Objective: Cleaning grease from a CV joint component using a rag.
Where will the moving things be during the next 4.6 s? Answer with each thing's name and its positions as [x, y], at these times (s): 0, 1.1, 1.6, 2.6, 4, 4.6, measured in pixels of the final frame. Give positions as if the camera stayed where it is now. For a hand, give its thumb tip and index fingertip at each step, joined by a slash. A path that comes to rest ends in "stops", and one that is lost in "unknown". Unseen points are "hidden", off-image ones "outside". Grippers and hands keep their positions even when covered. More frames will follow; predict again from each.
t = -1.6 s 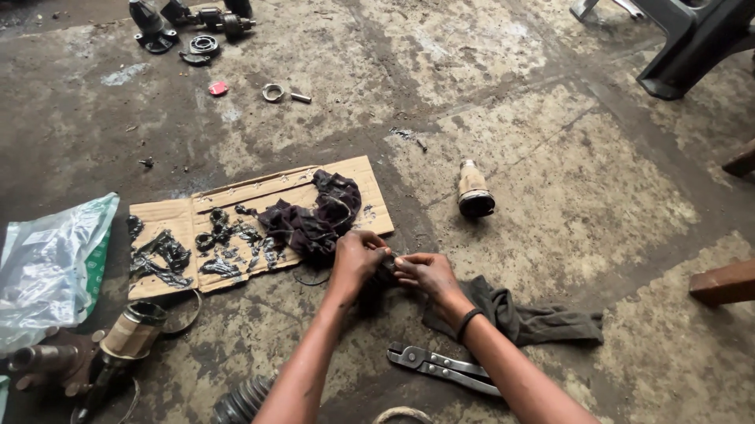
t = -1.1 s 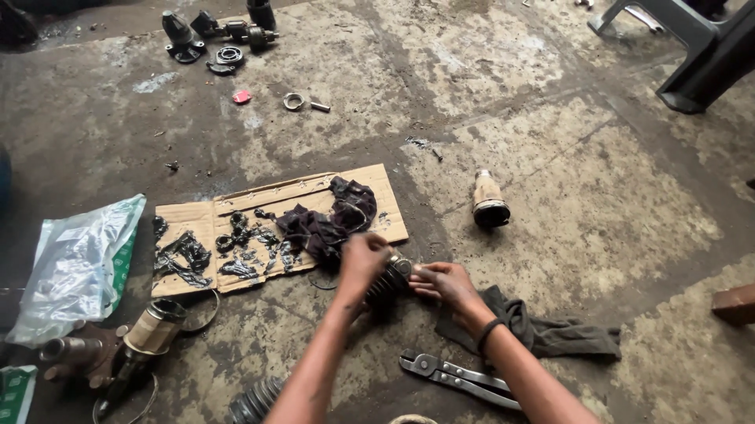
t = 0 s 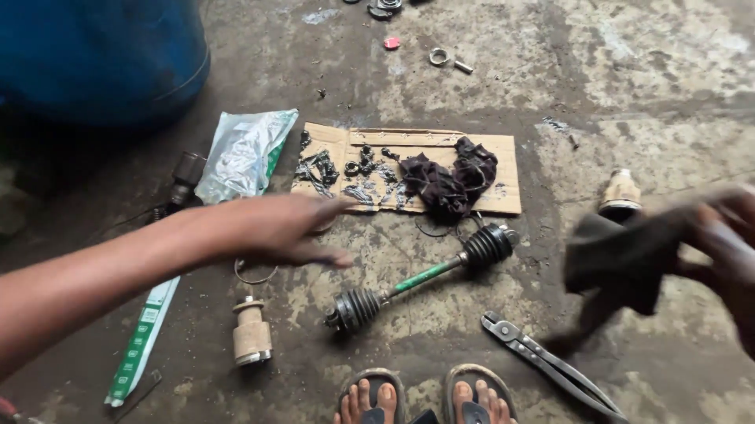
olive-grey rag: [631, 259] [237, 270] [318, 307] [334, 283] [323, 307] [333, 292]
left hand: [348, 268]/[353, 204] [254, 222]/[261, 234] [326, 323]/[319, 287] [331, 287]/[325, 274] [322, 277]/[315, 269] [331, 292]/[321, 273]
right hand: [678, 196]/[661, 199] [400, 261]/[387, 239] [379, 317]/[353, 285] [373, 305]/[356, 268] unknown

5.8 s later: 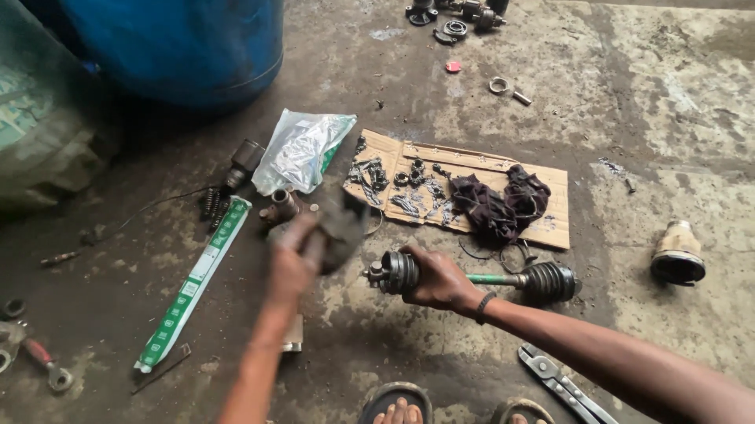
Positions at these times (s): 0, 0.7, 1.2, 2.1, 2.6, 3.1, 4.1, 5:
olive-grey rag: [336, 232] [350, 298] [331, 295] [353, 321] [360, 308] [367, 306] [358, 290] [381, 294]
left hand: [329, 238]/[329, 220] [363, 266]/[365, 267] [315, 237]/[308, 241] [385, 294]/[386, 281] [369, 270]/[379, 270] [353, 277]/[358, 268] [360, 265]/[355, 251] [377, 270]/[365, 276]

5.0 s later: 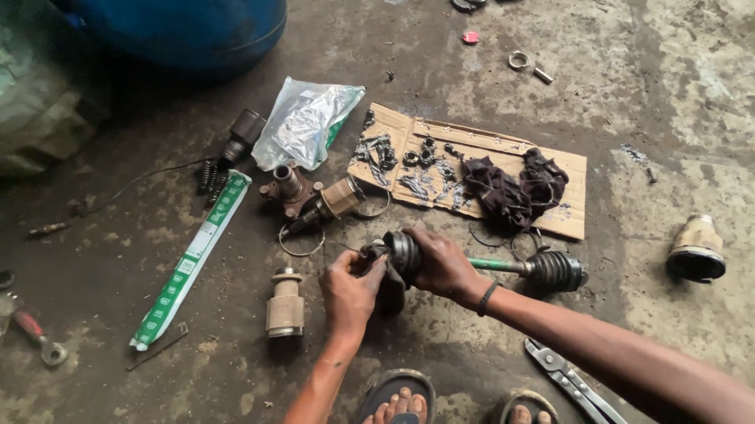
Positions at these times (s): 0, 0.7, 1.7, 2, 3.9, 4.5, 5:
olive-grey rag: [385, 283] [360, 286] [370, 281] [365, 270] [375, 301] stops
left hand: [381, 257]/[369, 263] [340, 250]/[333, 246] [361, 267]/[367, 247] [358, 275]/[366, 258] unknown
right hand: [410, 271]/[406, 230] [409, 272]/[407, 231] [406, 264]/[406, 226] [409, 260]/[404, 228] [410, 281]/[408, 251] stops

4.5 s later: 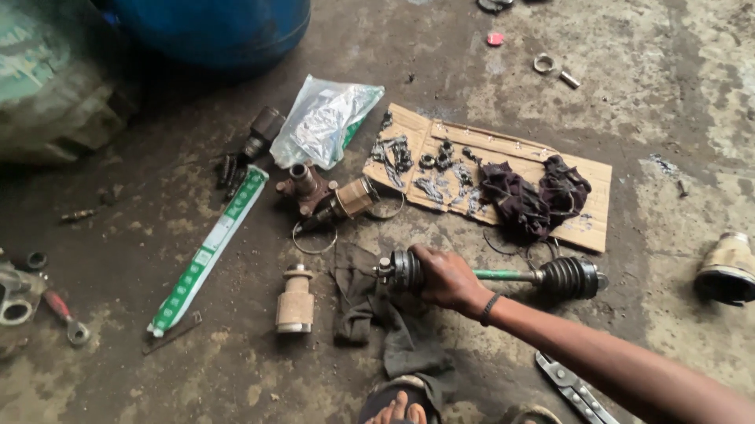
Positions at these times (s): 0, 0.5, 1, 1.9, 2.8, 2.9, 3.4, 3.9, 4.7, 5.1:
olive-grey rag: [383, 316] [383, 316] [358, 268] [383, 284] [374, 296] [373, 297] [387, 292] [382, 286] [376, 288] [366, 275]
right hand: [424, 289]/[415, 258] [420, 287]/[415, 254] [424, 286]/[418, 252] [424, 301]/[419, 263] [418, 287]/[421, 262] [417, 286]/[420, 257] [414, 283]/[419, 237] [413, 292]/[413, 255] [415, 287]/[415, 254] [417, 278]/[419, 246]

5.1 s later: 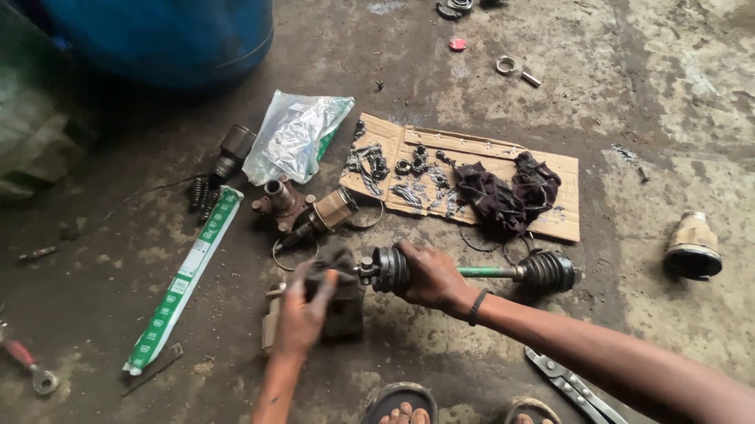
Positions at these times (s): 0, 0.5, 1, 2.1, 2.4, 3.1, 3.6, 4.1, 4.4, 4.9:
olive-grey rag: [339, 294] [356, 294] [351, 291] [370, 283] [379, 292] [360, 275] [375, 284] [325, 266] [367, 272] [359, 265]
left hand: [336, 277]/[331, 261] [365, 283]/[363, 269] [354, 274]/[350, 261] [372, 296]/[371, 275] [356, 295]/[373, 277] [333, 291]/[345, 267] [351, 294]/[359, 283] [315, 280]/[313, 259] [373, 279]/[348, 268] [350, 280]/[342, 265]
right hand: [398, 285]/[398, 253] [403, 294]/[399, 263] [405, 302]/[397, 265] [405, 296]/[400, 261] [402, 299]/[400, 262] [410, 295]/[401, 258] [412, 296]/[402, 258] [404, 301]/[404, 257] stops

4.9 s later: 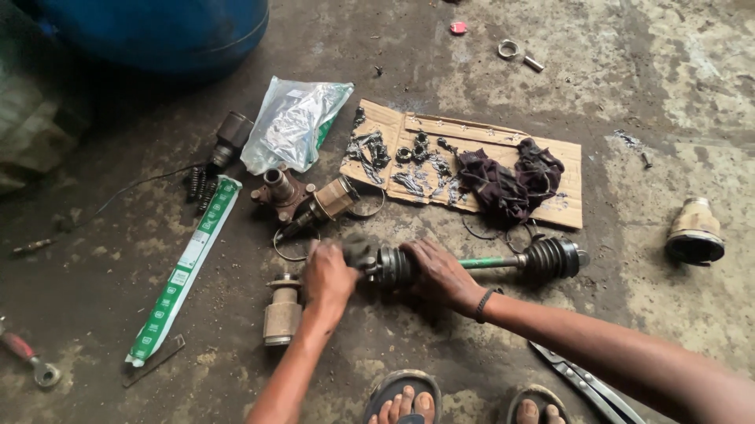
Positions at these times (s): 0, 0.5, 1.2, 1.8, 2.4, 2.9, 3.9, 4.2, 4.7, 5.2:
olive-grey rag: [357, 252] [287, 235] [264, 242] [579, 98] [311, 273] stops
dark purple greasy rag: [510, 181] [510, 181] [510, 181] [510, 181] [510, 181] [526, 176] [540, 135] [530, 117] [551, 124] [535, 153]
left hand: [348, 267]/[340, 252] [260, 245]/[264, 209] [212, 198]/[209, 177] outside [318, 175]/[313, 152] [409, 178]/[409, 166] [511, 41]/[513, 37] [515, 43]/[521, 31] [512, 72]/[532, 81] [519, 199]/[529, 188]
right hand: [407, 289]/[403, 247] [388, 295]/[398, 242] [332, 223]/[344, 210] [510, 84]/[495, 37] [496, 184]/[534, 190] [507, 167]/[499, 166] [614, 52]/[603, 43] [630, 44]/[637, 36] [625, 53]/[636, 51] [580, 173]/[545, 171]

